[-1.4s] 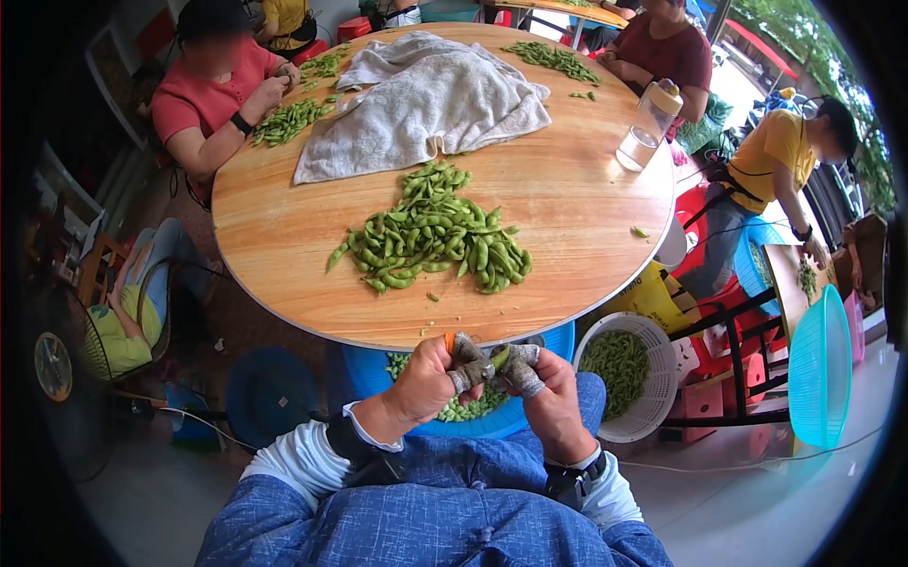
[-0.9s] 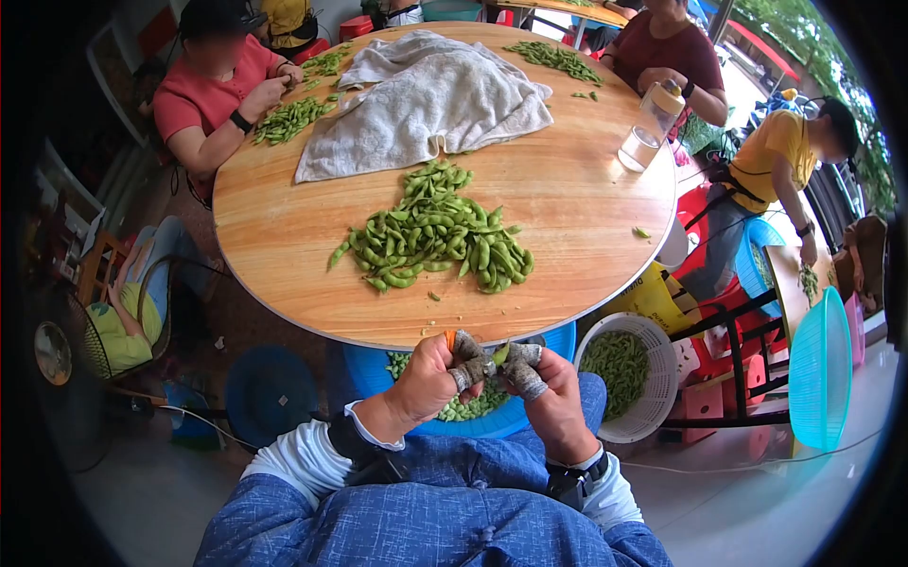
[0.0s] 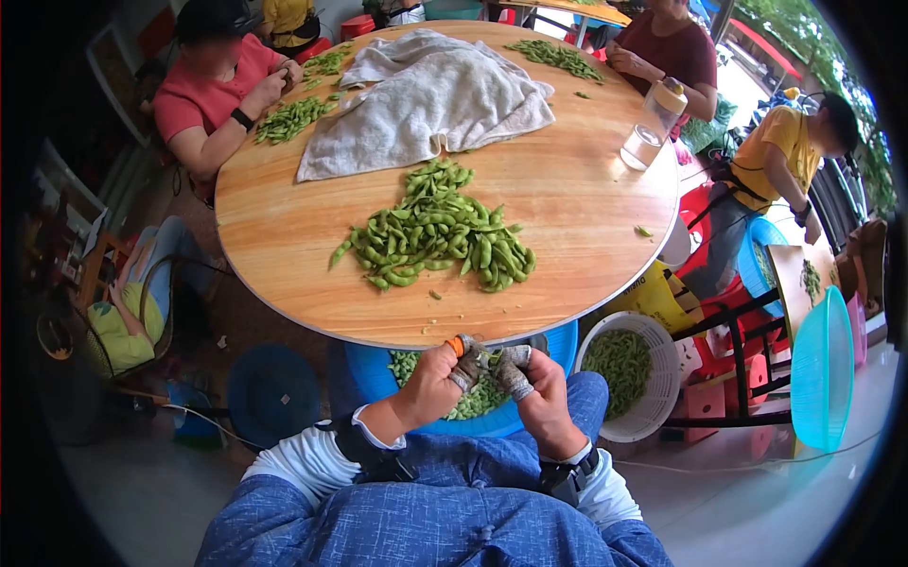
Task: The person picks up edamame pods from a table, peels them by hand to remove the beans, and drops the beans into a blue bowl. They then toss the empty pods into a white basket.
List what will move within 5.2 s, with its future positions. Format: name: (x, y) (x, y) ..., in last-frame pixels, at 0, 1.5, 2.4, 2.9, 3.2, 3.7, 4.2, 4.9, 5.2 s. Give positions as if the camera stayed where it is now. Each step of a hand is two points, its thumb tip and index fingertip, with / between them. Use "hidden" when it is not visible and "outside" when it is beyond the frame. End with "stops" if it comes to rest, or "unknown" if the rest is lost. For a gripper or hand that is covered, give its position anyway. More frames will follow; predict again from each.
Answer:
green edamame pod: hidden hidden hidden hidden (504, 336) (505, 352) (504, 355) (498, 356) (489, 357)
left hand: (481, 364)/(488, 357) (426, 402)/(441, 395) (488, 245)/(487, 244) (498, 260)/(496, 252) (496, 347)/(492, 336) (497, 368)/(493, 354) (496, 372)/(499, 356) (482, 360)/(488, 353) (464, 333)/(488, 354)
right hand: (502, 372)/(495, 359) (461, 294)/(458, 285) (564, 351)/(557, 336) (545, 347)/(541, 329) (520, 356)/(506, 342) (519, 364)/(506, 354) (519, 360)/(506, 357) (517, 367)/(500, 350) (511, 369)/(496, 352)

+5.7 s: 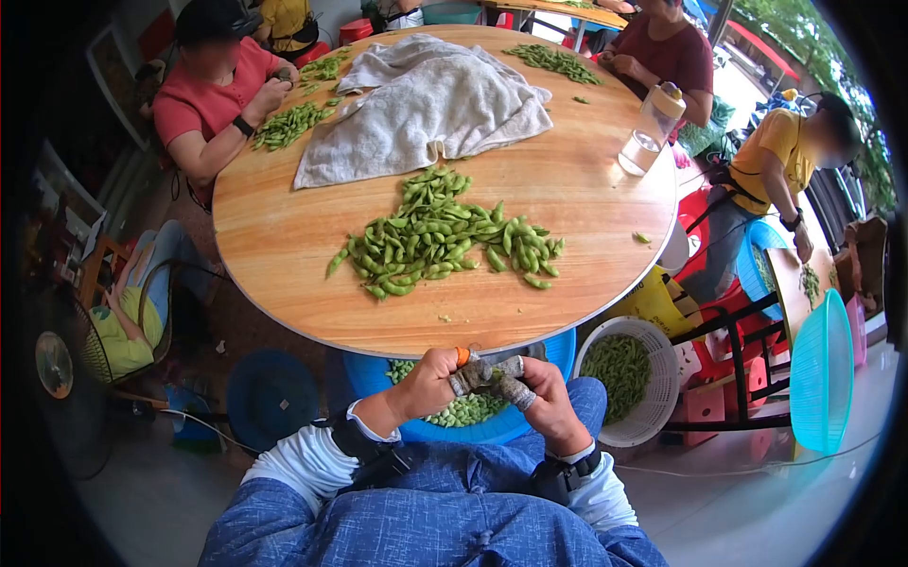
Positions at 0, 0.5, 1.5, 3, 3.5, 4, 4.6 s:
green edamame pod: hidden hidden (479, 259) (502, 350) (501, 376) stops
left hand: (492, 380)/(496, 376) (466, 382)/(480, 375) (468, 282)/(462, 274) (491, 352)/(490, 361) (490, 374)/(484, 386) (499, 381)/(499, 385) (497, 380)/(499, 387)
right hand: (502, 384)/(488, 373) (492, 389)/(486, 383) (538, 359)/(537, 338) (522, 372)/(508, 361) (522, 376)/(507, 371) stops

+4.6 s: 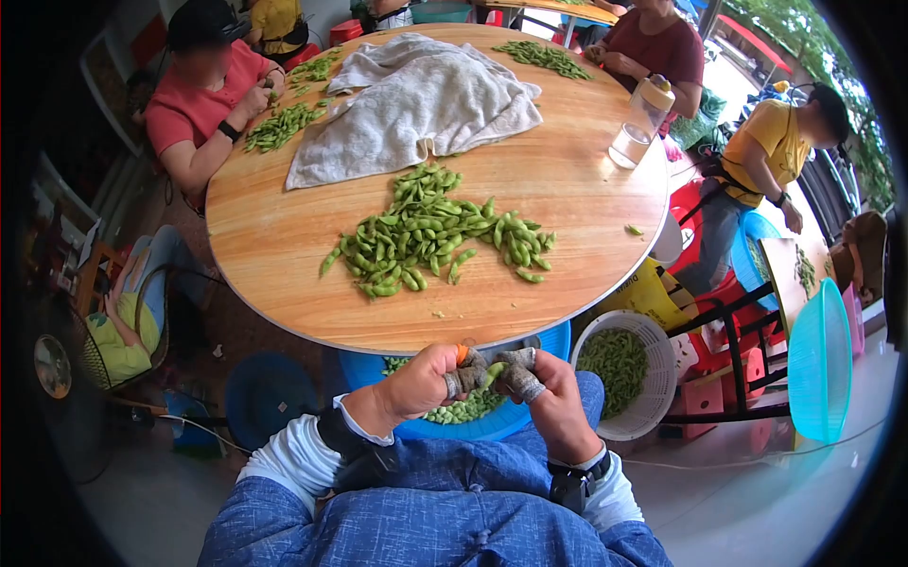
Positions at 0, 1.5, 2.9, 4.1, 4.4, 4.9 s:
green edamame pod: (492, 373) (466, 373) hidden hidden hidden hidden
green edamame pod: hidden hidden hidden (503, 302) (503, 302) (493, 325)
left hand: (490, 374)/(493, 380) (473, 379)/(490, 368) (466, 385)/(479, 377) (492, 315)/(495, 296) (489, 318)/(489, 300) (477, 333)/(484, 313)
right hand: (509, 369)/(497, 366) (498, 392)/(492, 376) (549, 357)/(551, 344) (500, 326)/(498, 311) (509, 330)/(505, 307) (507, 337)/(508, 320)

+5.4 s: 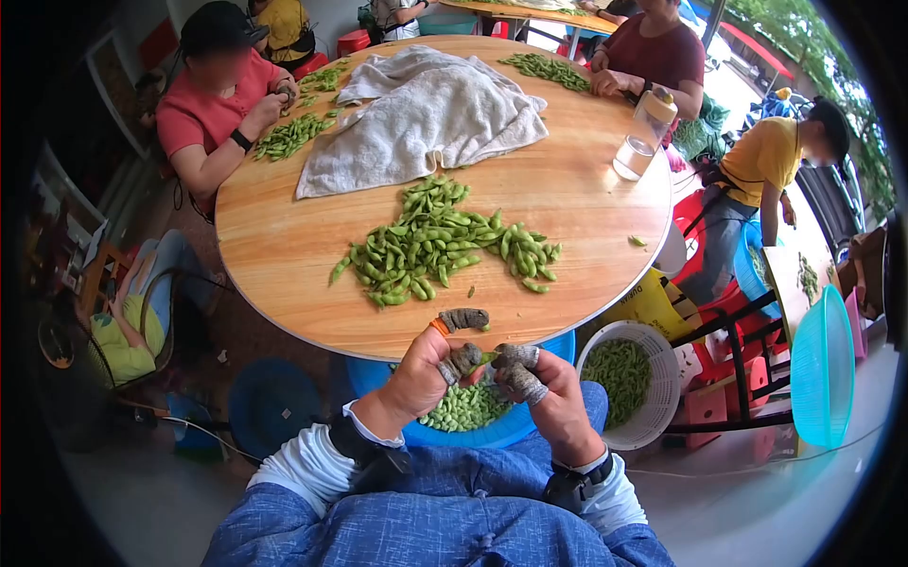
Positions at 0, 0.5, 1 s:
left hand: (476, 348)/(485, 323) (487, 361)/(487, 332) (484, 356)/(491, 349)

